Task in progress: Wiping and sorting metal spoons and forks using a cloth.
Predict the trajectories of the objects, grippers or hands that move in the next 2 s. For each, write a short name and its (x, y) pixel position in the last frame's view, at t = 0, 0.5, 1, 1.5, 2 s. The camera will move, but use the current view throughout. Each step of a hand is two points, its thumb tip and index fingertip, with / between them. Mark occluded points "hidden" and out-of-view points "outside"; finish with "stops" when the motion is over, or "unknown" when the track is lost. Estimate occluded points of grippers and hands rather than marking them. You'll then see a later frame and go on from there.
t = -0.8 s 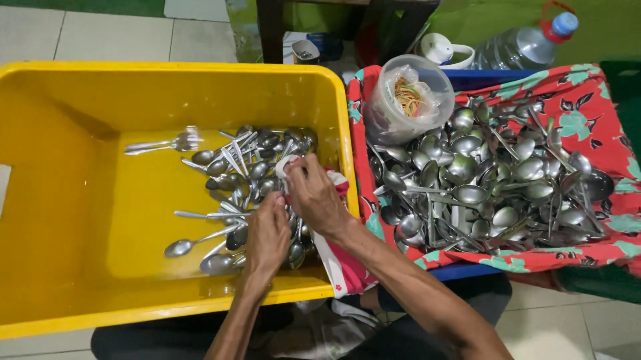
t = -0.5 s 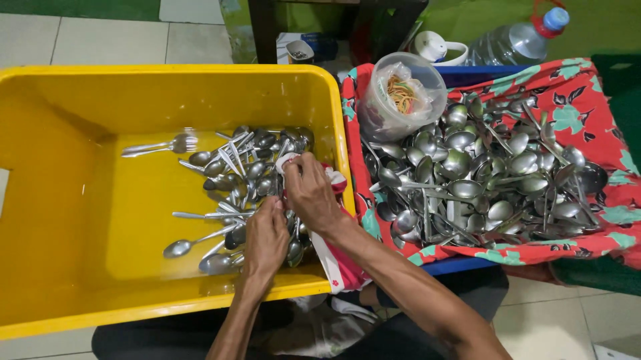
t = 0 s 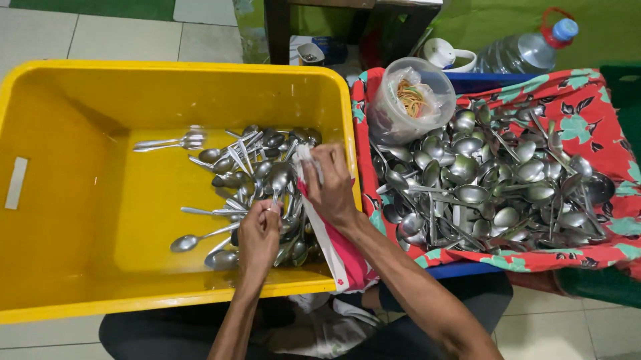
red and white cloth: (335, 238) (335, 240) (328, 237) (321, 230) (333, 258)
metal spoon: (277, 190) (282, 193) (293, 176) (254, 178) (255, 192)
left hand: (274, 211)/(281, 209) (279, 216)/(287, 211) (290, 213)/(286, 190) (240, 162)/(267, 161) (240, 162)/(262, 157)
right hand: (305, 163)/(304, 159) (293, 166)/(290, 166) (289, 179)/(288, 173) (303, 183)/(293, 184) (282, 206)/(278, 206)

